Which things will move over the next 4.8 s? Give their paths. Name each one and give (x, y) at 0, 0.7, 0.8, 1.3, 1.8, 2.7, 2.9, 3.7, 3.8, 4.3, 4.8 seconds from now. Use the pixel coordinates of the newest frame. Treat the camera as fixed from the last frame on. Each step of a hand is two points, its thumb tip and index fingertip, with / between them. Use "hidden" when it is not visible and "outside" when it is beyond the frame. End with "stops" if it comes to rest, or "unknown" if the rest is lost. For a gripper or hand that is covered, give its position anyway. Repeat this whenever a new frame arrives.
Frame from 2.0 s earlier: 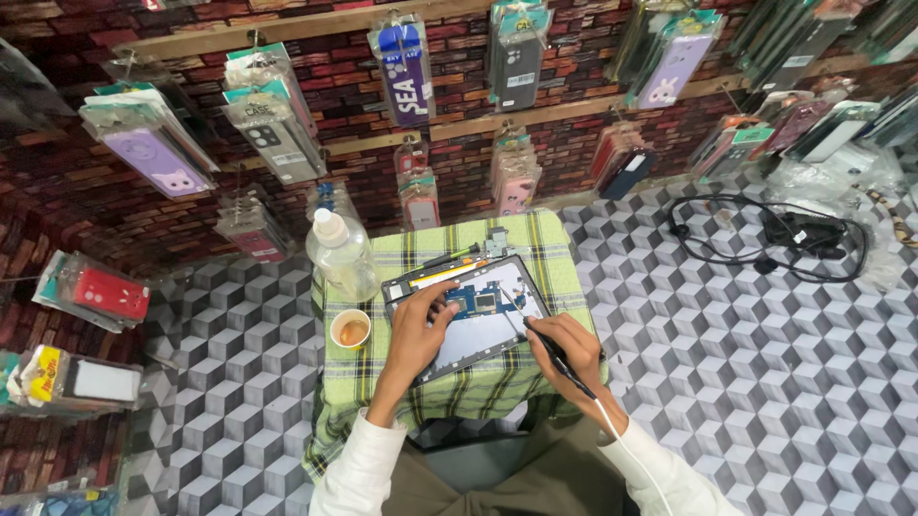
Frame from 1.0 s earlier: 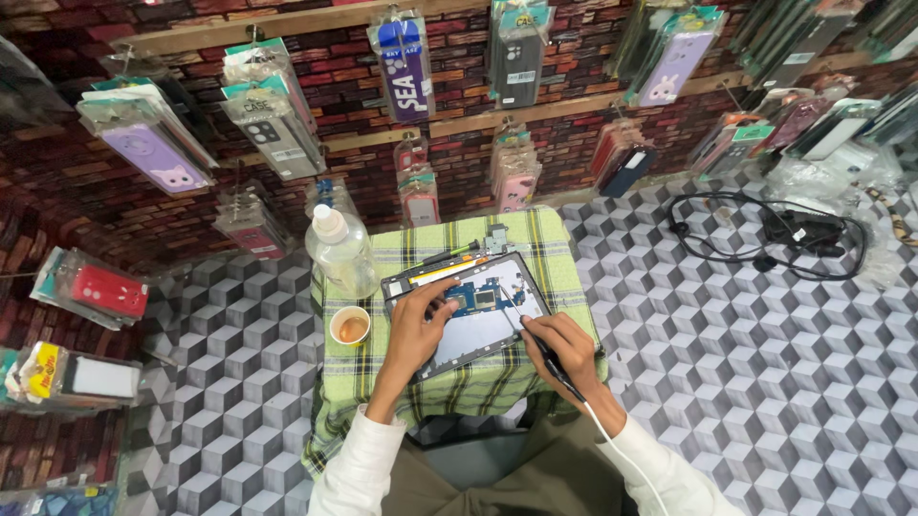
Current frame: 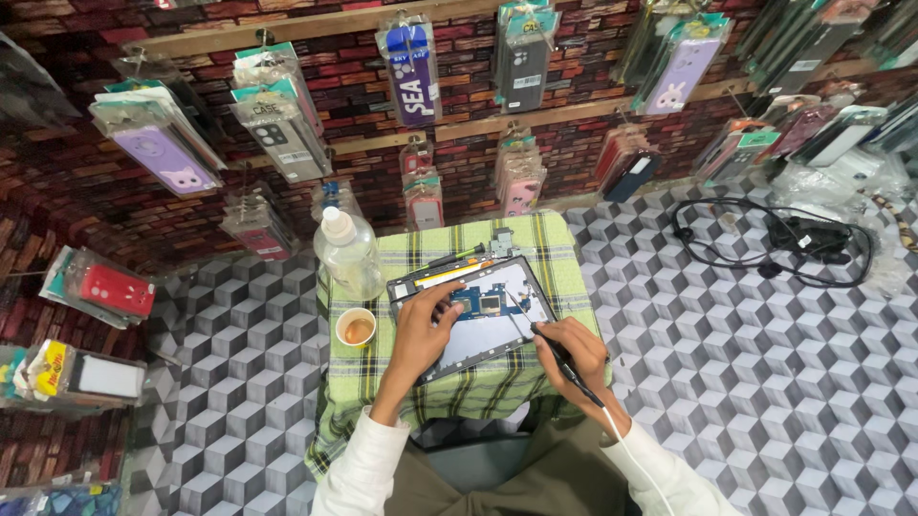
black soldering iron with white cord: (561, 360) (559, 361) (561, 361) (559, 358) (560, 362) (565, 366) (566, 369) (590, 351) stops
left hand: (461, 308)/(461, 284) (461, 308)/(461, 282) (460, 308)/(462, 283) (461, 308)/(462, 282) (461, 310)/(461, 283) (461, 309)/(461, 283) (462, 308)/(461, 283) (451, 300)/(450, 289) (448, 300)/(449, 290) (464, 319)/(458, 304) (455, 315)/(453, 290)
right hand: (538, 335)/(542, 329) (537, 339)/(539, 331) (537, 339)/(539, 333) (535, 336)/(538, 329) (537, 339)/(539, 331) (540, 342)/(543, 338) (542, 345)/(545, 341) (569, 345)/(564, 337) stops

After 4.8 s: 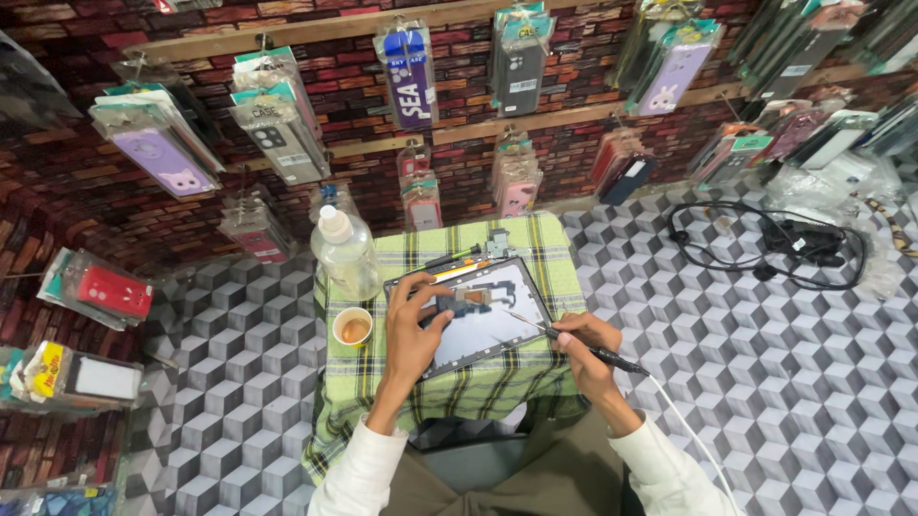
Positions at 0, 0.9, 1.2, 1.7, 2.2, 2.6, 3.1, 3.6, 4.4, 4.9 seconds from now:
black soldering iron with white cord: (585, 348) (568, 349) (565, 350) (563, 350) (556, 350) (554, 352) (555, 351) (551, 355) (558, 349) (561, 349)
right hand: (564, 339)/(559, 333) (541, 333)/(540, 327) (540, 334)/(539, 326) (538, 334)/(536, 326) (532, 334)/(532, 323) (530, 335)/(532, 322) (531, 335)/(532, 323) (527, 341)/(530, 328) (536, 333)/(536, 321) (539, 332)/(540, 322)

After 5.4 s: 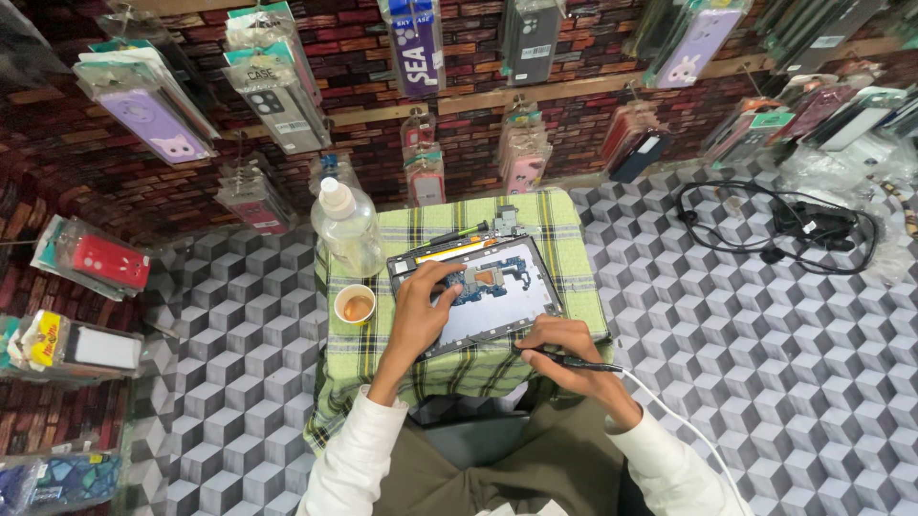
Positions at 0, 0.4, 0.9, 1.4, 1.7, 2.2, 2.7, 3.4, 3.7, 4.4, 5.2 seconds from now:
black soldering iron with white cord: (559, 357) (561, 352) (556, 353) (578, 327) (574, 324) stops
right hand: (525, 355)/(523, 345) (528, 344)/(527, 334) (525, 346)/(524, 336) (553, 309)/(554, 302) stops

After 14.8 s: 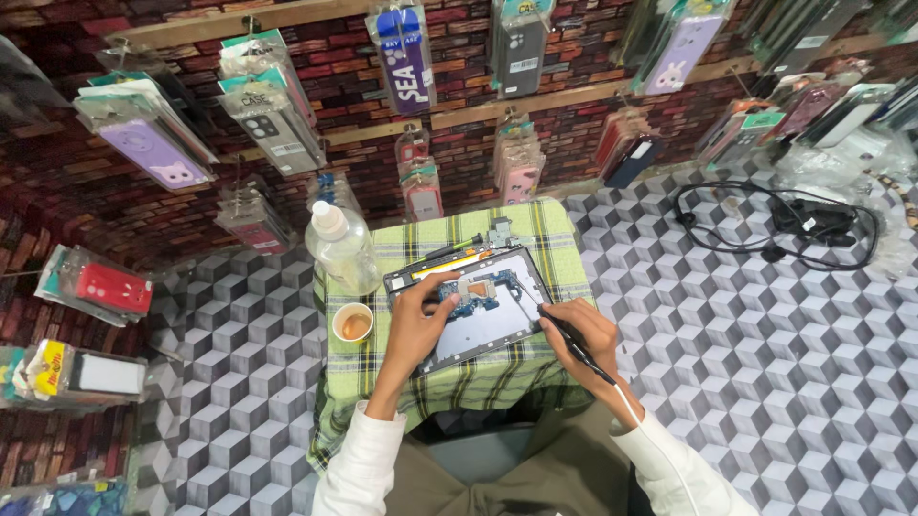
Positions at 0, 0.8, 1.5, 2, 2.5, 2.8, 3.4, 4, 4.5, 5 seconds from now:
left hand: (460, 297)/(459, 275) (465, 314)/(449, 267) (472, 319)/(459, 277) stops

